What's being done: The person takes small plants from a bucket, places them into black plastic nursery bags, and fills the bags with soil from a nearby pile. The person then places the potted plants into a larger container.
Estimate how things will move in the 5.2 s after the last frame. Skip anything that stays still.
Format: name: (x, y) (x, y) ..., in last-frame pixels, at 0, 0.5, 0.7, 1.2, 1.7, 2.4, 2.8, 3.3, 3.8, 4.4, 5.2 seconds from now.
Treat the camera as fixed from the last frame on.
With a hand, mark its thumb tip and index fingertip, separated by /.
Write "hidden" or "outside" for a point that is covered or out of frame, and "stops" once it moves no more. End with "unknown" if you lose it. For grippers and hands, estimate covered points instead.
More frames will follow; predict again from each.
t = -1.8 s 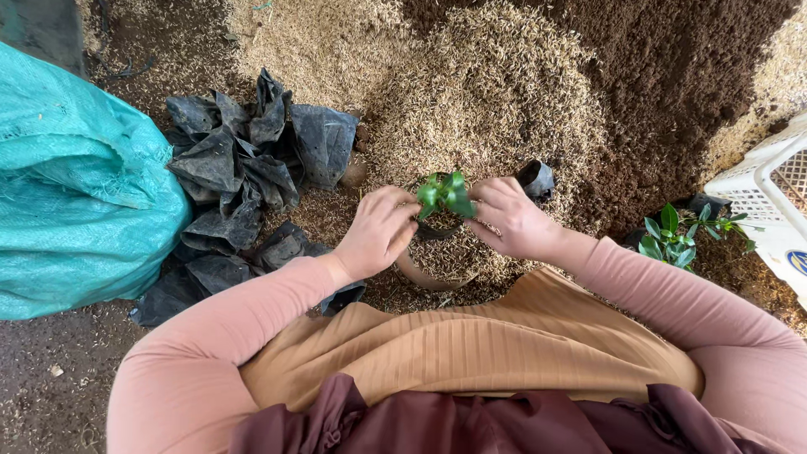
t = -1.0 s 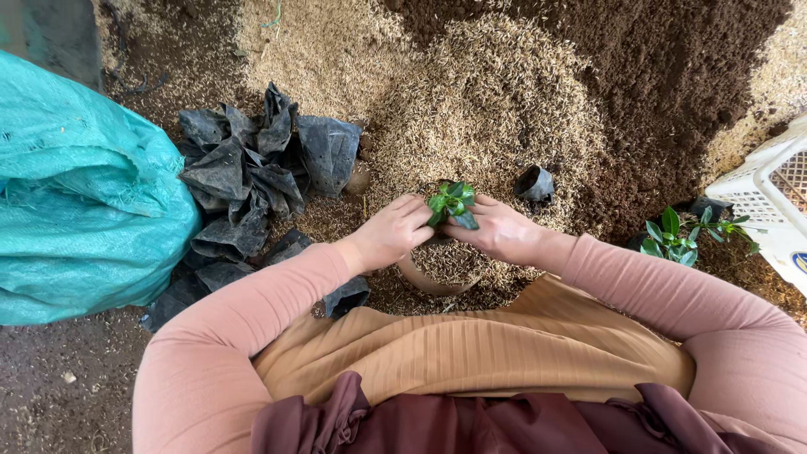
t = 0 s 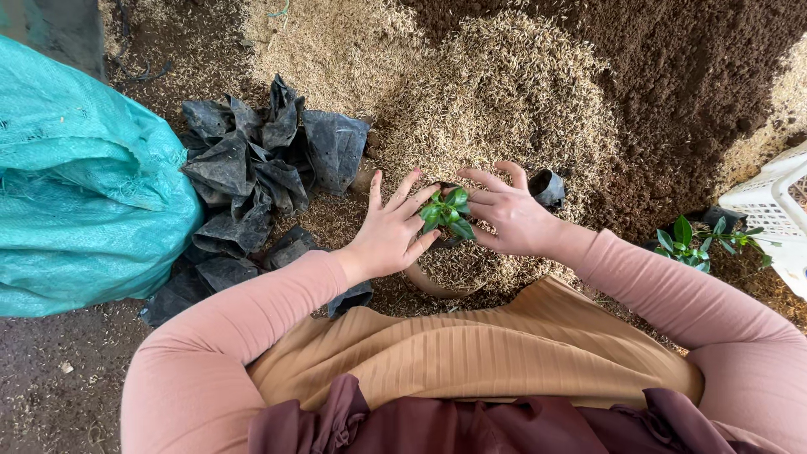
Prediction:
left hand: (431, 238)/(423, 222) (429, 246)/(437, 224) (424, 240)/(429, 235) (417, 222)/(426, 217) (417, 222)/(428, 219) (424, 209)/(427, 204) (430, 212)/(440, 201) (433, 244)/(447, 228) (433, 243)/(443, 236) (433, 242)/(436, 217) (430, 234)/(429, 204)
right hand: (472, 228)/(466, 211) (471, 244)/(462, 224) (474, 243)/(458, 230) (487, 236)/(476, 222) (496, 229)/(477, 221) (481, 219)/(470, 186) (480, 225)/(469, 186) (472, 248)/(458, 226) (474, 238)/(455, 230) (474, 242)/(464, 223) (477, 236)/(477, 211)

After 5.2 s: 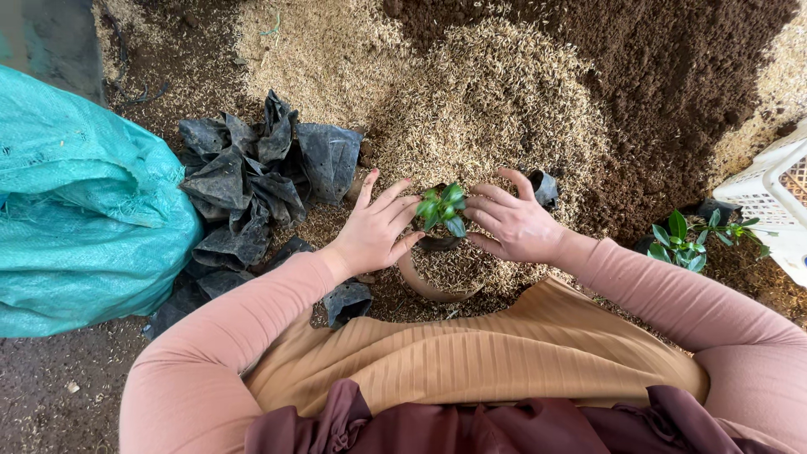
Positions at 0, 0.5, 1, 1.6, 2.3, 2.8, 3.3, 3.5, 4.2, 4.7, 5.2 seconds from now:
left hand: (422, 237)/(419, 208) (421, 231)/(427, 197) (415, 241)/(420, 234) (417, 245)/(430, 239) (415, 213)/(412, 196) (422, 197)/(427, 193) (414, 211)/(423, 190) (417, 223)/(424, 198) (423, 236)/(427, 212) (417, 237)/(423, 214) (420, 241)/(425, 241)
right hand: (469, 237)/(468, 213) (473, 223)/(463, 202) (474, 235)/(454, 229) (470, 246)/(454, 233) (492, 197)/(480, 187) (490, 206)/(485, 203) (472, 207)/(460, 199) (475, 224)/(468, 221) (476, 223)/(465, 214) (477, 224)/(465, 212) (473, 236)/(454, 233)

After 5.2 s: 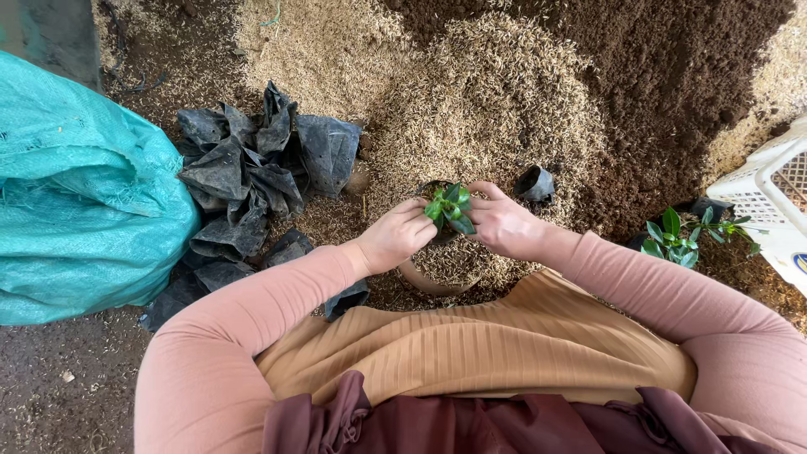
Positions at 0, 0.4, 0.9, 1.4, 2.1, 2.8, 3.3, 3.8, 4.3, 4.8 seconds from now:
green seedling in a black nursery bag: (446, 214) (437, 211) (457, 215) (795, 364) outside outside outside hidden hidden hidden
left hand: (422, 236)/(426, 235) (413, 199)/(406, 188) (434, 188)/(418, 209) (534, 227)/(511, 230) (512, 244)/(510, 239) (546, 250)/(542, 246) (512, 238)/(508, 231) (511, 235)/(502, 229) (492, 223)/(487, 218) (410, 222)/(408, 216)
right hand: (474, 231)/(456, 228) (469, 202)/(466, 183) (486, 216)/(481, 213) outside/(795, 363) outside outside outside (456, 217)/(427, 187) (438, 212)/(398, 179) (447, 145)/(405, 121)

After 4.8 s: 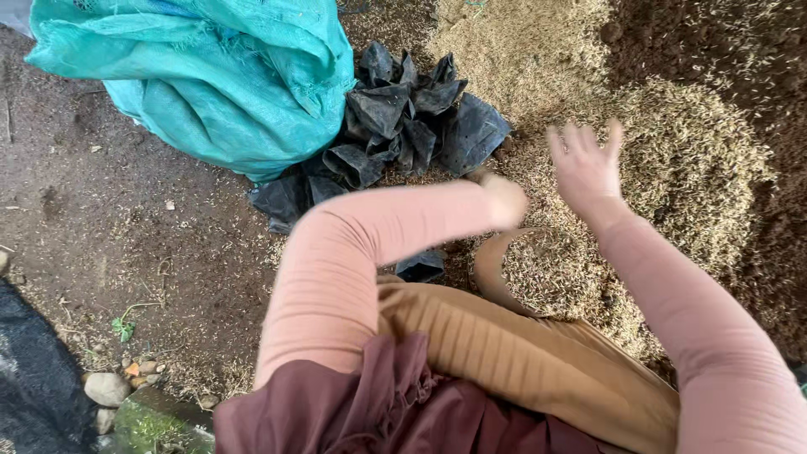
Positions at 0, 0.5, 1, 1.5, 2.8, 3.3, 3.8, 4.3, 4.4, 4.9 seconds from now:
black plastic nursery bag: (378, 110) (445, 138) (532, 155) (562, 155) (559, 217) (571, 236) (579, 213) (575, 219) (569, 223) (559, 215)
left hand: (499, 220)/(498, 215) (441, 126)/(431, 121) (518, 128)/(494, 137) (548, 147)/(546, 138) (533, 211)/(550, 200) (551, 216)/(567, 213) (546, 209)/(580, 193) (551, 215)/(572, 196) (551, 216)/(566, 201) (541, 217)/(562, 198)
right hand: (578, 165)/(551, 128) (624, 188)/(619, 185) (568, 155)/(562, 153) (604, 156)/(602, 156) (643, 137)/(661, 123) (556, 178)/(551, 149) (564, 206)/(579, 183) (619, 175)/(614, 160) (598, 183)/(597, 169) (559, 238)/(556, 241)

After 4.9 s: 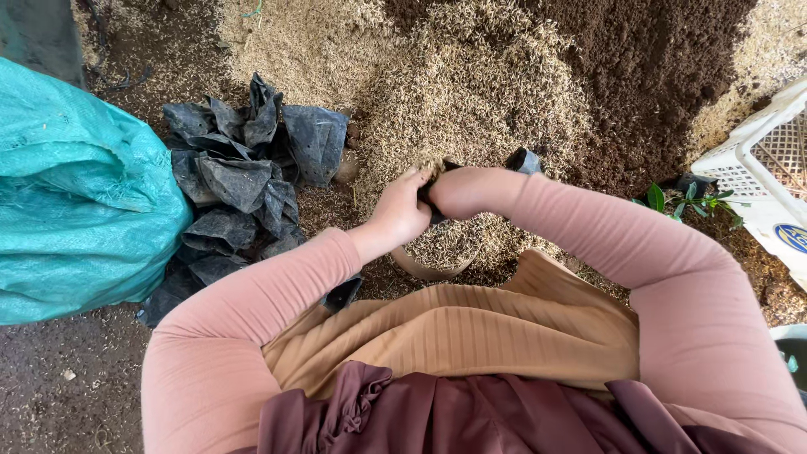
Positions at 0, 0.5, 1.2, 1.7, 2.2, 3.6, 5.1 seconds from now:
black plastic nursery bag: (436, 195) (441, 198) (447, 194) (437, 198) (438, 194) (453, 197) (441, 194)
left hand: (422, 206)/(432, 177) (419, 196)/(427, 190) (422, 194)/(437, 170) (428, 196)/(428, 191) (420, 204)/(433, 167) (426, 198)/(448, 168) (422, 188)/(433, 181)
right hand: (449, 215)/(449, 218) (468, 149)/(458, 163) (459, 168)/(459, 170) (443, 194)/(444, 174) (451, 209)/(453, 208) (466, 155)/(456, 150) (465, 168)/(465, 162)

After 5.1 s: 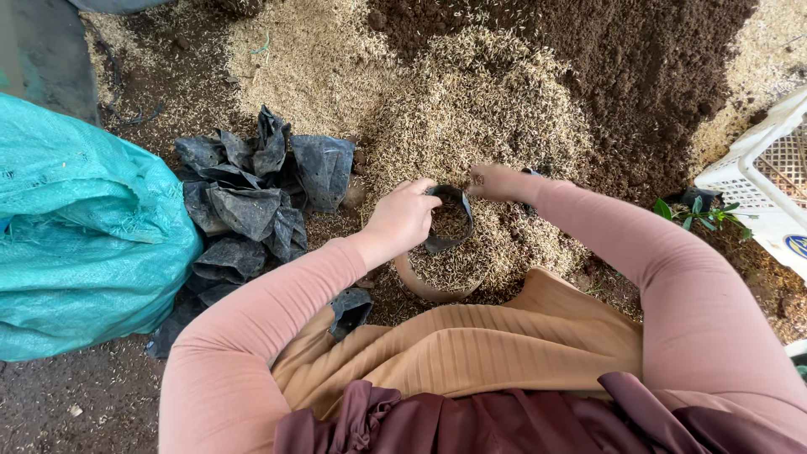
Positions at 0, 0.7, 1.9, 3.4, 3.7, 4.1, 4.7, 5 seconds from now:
black plastic nursery bag: (446, 218) (445, 220) (431, 222) (439, 212) (423, 200) stops
green seedling in a small black pot: hidden hidden hidden (687, 296) (687, 296) (674, 294) (678, 213) (524, 157)
left hand: (426, 212)/(438, 205) (423, 207)/(438, 194) (411, 217)/(430, 190) (465, 238)/(471, 224) (525, 258)/(514, 254) (543, 288)/(541, 277) (548, 234)/(543, 206) (546, 202)/(510, 127)
right hand: (468, 188)/(467, 183) (458, 204)/(442, 198) (443, 229)/(446, 229) (608, 325)/(609, 323) (666, 296)/(650, 305) (680, 296)/(653, 296) (691, 225)/(676, 240) (549, 153)/(554, 179)

